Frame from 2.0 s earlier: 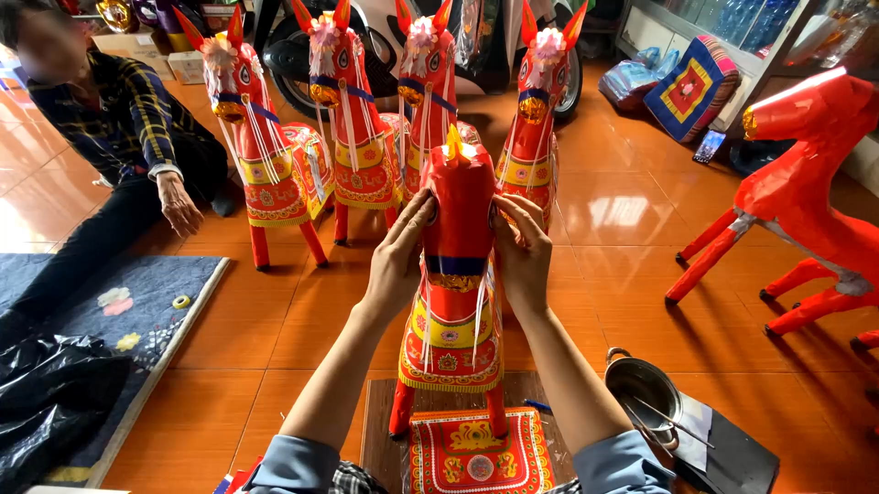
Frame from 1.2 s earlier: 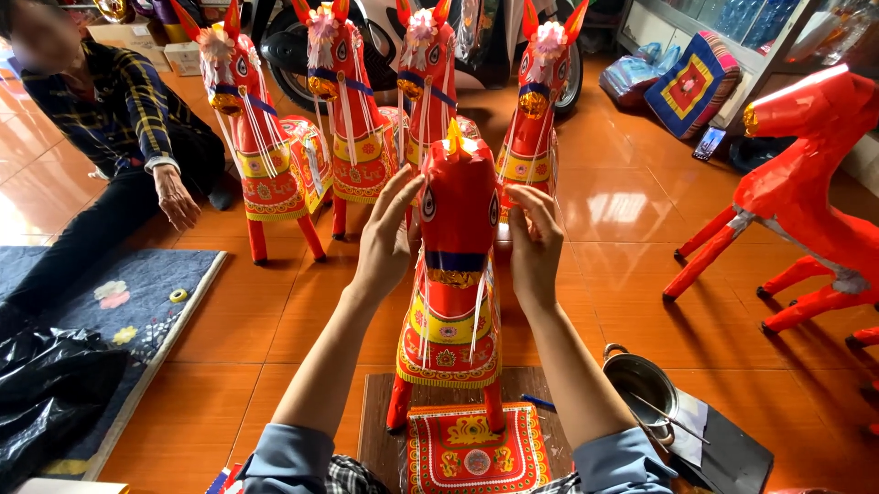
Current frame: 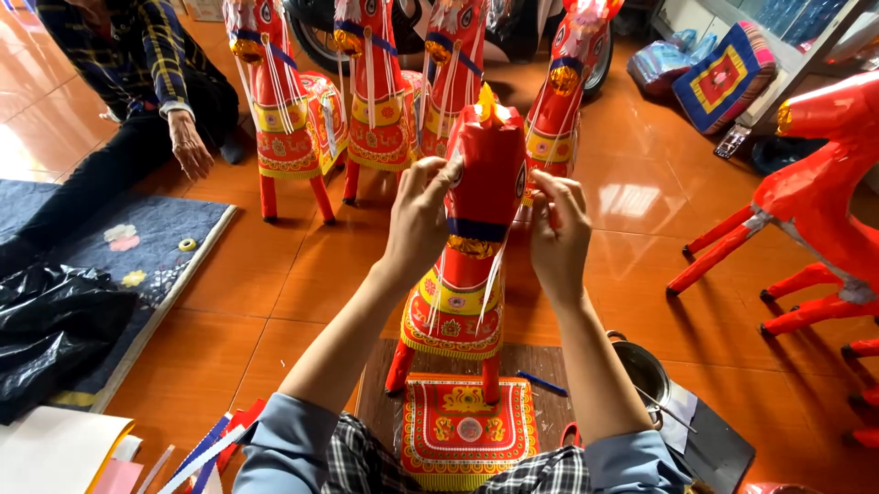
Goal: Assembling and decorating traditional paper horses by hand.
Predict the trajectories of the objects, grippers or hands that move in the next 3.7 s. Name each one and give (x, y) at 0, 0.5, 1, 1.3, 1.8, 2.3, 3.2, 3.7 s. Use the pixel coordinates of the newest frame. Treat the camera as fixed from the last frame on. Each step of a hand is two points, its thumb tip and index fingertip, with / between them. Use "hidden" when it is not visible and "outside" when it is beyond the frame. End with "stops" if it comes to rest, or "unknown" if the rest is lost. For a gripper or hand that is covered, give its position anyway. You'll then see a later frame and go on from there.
left hand: (434, 197)/(459, 160) (438, 210)/(464, 170) (420, 215)/(444, 185) (411, 233)/(430, 211) (433, 251)/(441, 216) (433, 233)/(441, 197) (417, 254)/(435, 228) (403, 281)/(411, 256)
right hand: (537, 194)/(533, 171) (525, 203)/(517, 181) (529, 219)/(522, 198) (528, 240)/(523, 222) (518, 257)/(515, 228) (515, 260)/(510, 236) (516, 266)/(512, 246) (524, 289)/(523, 271)

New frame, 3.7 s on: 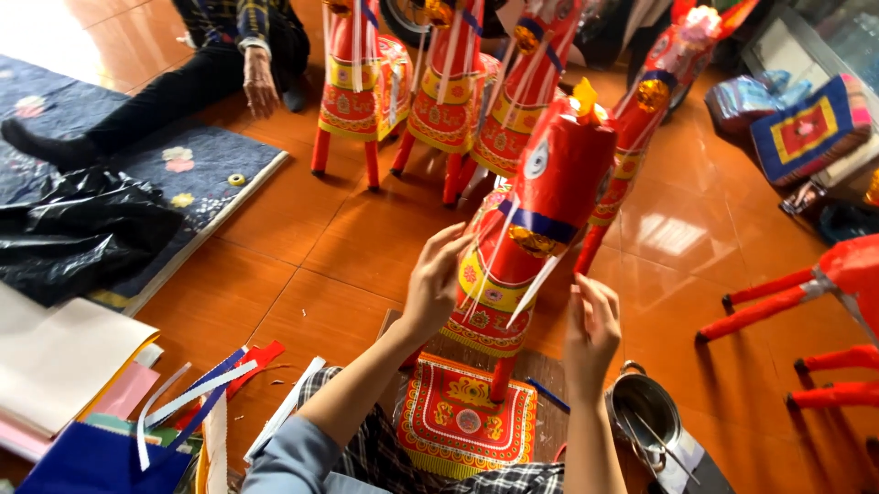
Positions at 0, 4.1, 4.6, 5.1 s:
bundle of white paper strips: (286, 408) (282, 401) (262, 397) (262, 397)
left hand: (456, 260)/(471, 237) (253, 427)/(249, 427) (332, 350)/(335, 340) (360, 340)/(362, 338)

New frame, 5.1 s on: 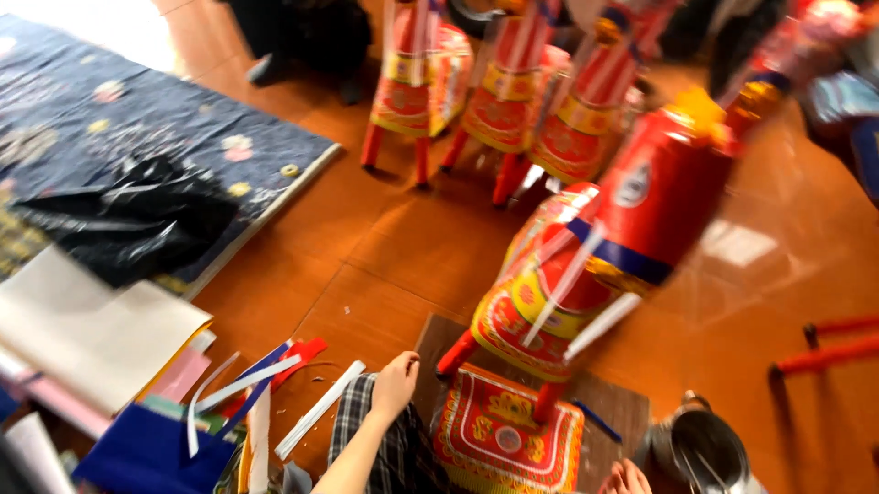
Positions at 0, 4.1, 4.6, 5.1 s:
left hand: (417, 362)/(419, 359) (445, 445)/(439, 447) (444, 445)/(438, 446) (484, 477)/(487, 470)

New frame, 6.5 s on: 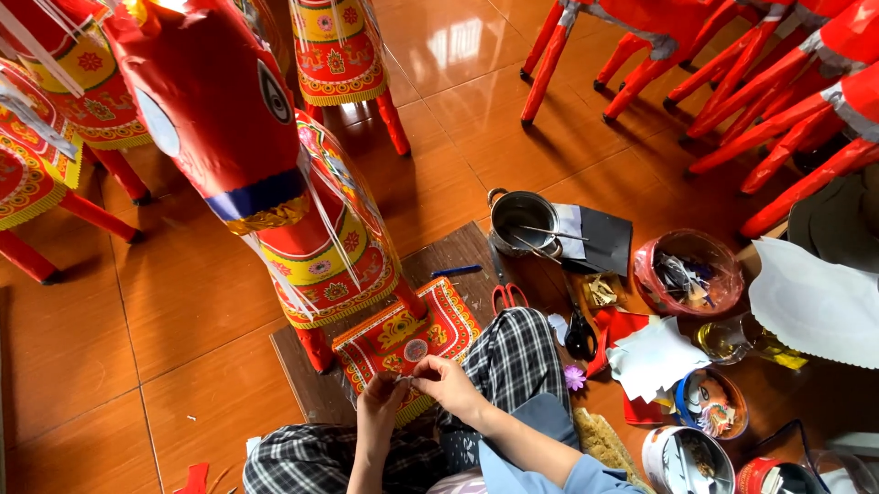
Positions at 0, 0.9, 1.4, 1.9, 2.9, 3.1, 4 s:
small white paper piece: (407, 379) (410, 380) (416, 377) (400, 360) (409, 367) (404, 367) (368, 324)
thin glue applicator stick: (534, 247) (534, 247) (534, 247) (534, 247) (548, 259) (545, 255) (522, 261)
left hand: (406, 381)/(403, 383) (411, 388)/(408, 366) (414, 385)/(416, 381) (415, 361)/(416, 362) (409, 369)/(410, 363) (409, 373)/(412, 367) (375, 329)/(374, 313)
right hand: (408, 381)/(411, 380) (416, 384)/(412, 384) (423, 380)/(424, 381) (455, 305)/(454, 302) (507, 233)/(501, 236) (513, 239)/(505, 243) (380, 335)/(361, 327)

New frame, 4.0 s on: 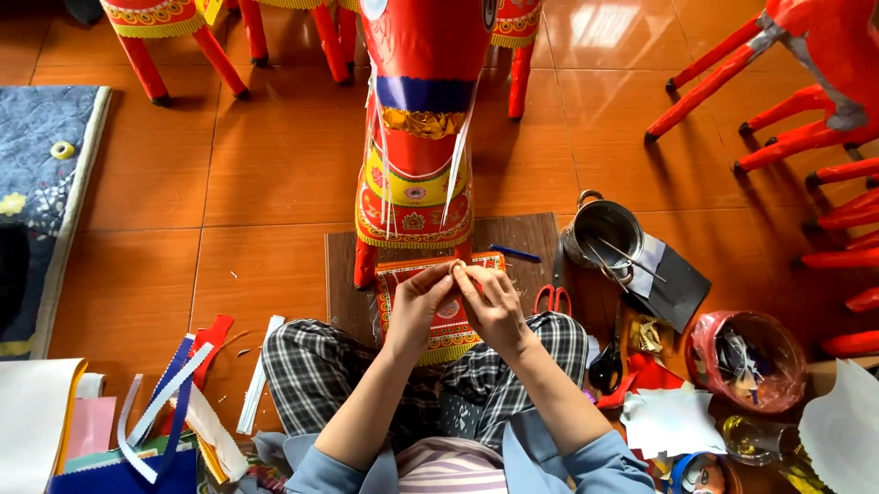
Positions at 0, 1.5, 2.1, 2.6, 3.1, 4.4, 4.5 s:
left hand: (456, 277)/(459, 262) (352, 69)/(358, 40) (376, 123)/(377, 71) (374, 131)/(373, 73) (370, 130)/(366, 69) (361, 78)/(365, 15) (349, 84)/(354, 23)
right hand: (461, 285)/(450, 270) (494, 94)/(492, 81) (484, 98)/(483, 79) (487, 97)/(487, 76) (499, 101)/(495, 71) (503, 137)/(491, 122) (502, 138)/(492, 124)

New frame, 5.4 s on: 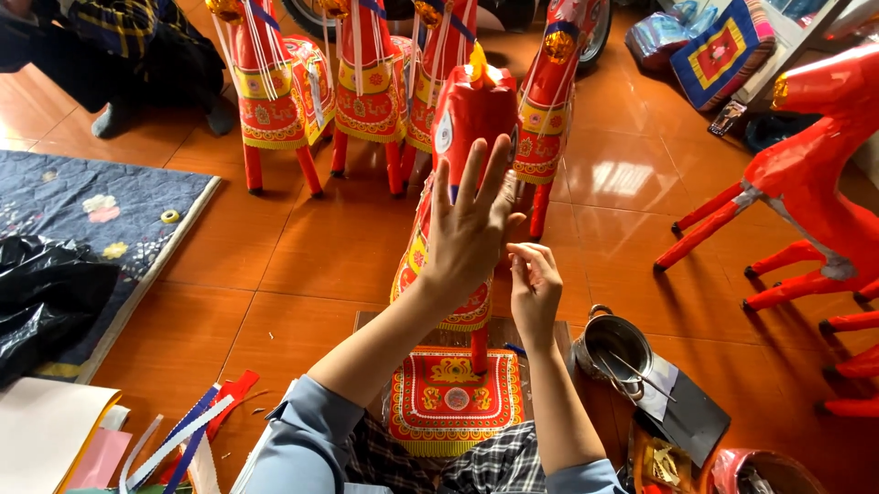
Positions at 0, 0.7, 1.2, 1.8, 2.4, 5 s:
bundle of white paper strips: (258, 450) (258, 425) (296, 408) stops
left hand: (523, 215)/(518, 198) (284, 389)/(278, 375) (403, 400)/(405, 394) (398, 406)/(402, 405) (404, 410)/(409, 408) (431, 412)/(437, 413)
right hand: (517, 254)/(510, 244) (542, 396)/(537, 388) outside outside outside unknown

